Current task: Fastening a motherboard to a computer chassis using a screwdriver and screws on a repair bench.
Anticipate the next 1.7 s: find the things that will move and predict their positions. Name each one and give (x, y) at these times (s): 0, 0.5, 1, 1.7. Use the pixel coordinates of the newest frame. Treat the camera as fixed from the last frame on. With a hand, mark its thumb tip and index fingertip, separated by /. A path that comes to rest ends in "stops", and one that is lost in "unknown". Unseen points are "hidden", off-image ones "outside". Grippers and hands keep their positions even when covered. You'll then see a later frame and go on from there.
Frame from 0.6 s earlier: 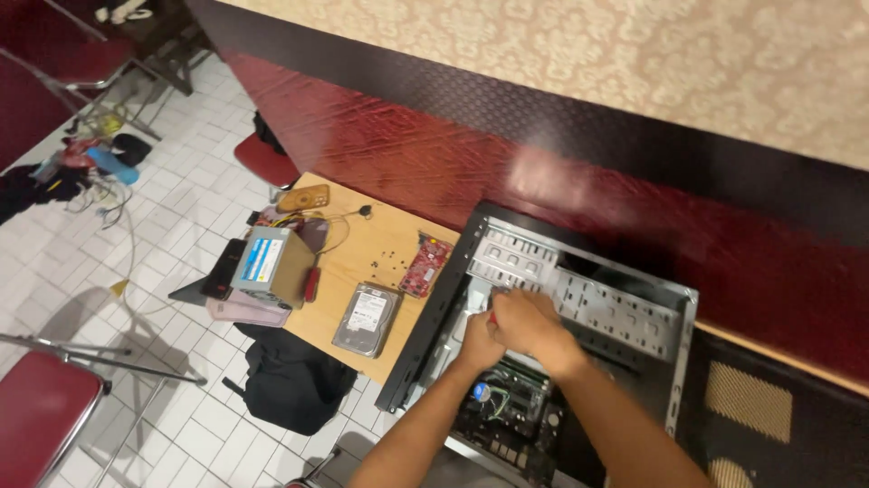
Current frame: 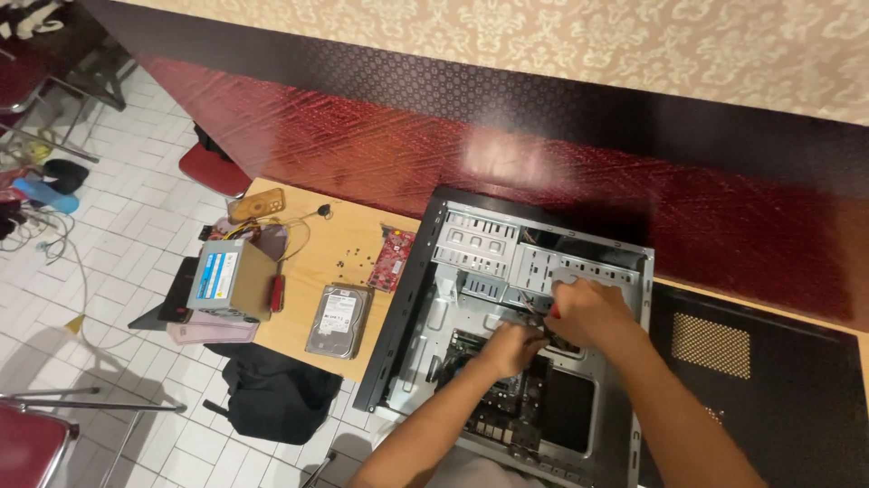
left hand: (544, 343)/(546, 341) (539, 343)/(540, 344) (540, 341)/(541, 340) (566, 349)/(564, 324)
right hand: (549, 324)/(564, 314) (544, 324)/(555, 310) (540, 325)/(554, 313) (550, 333)/(560, 340)

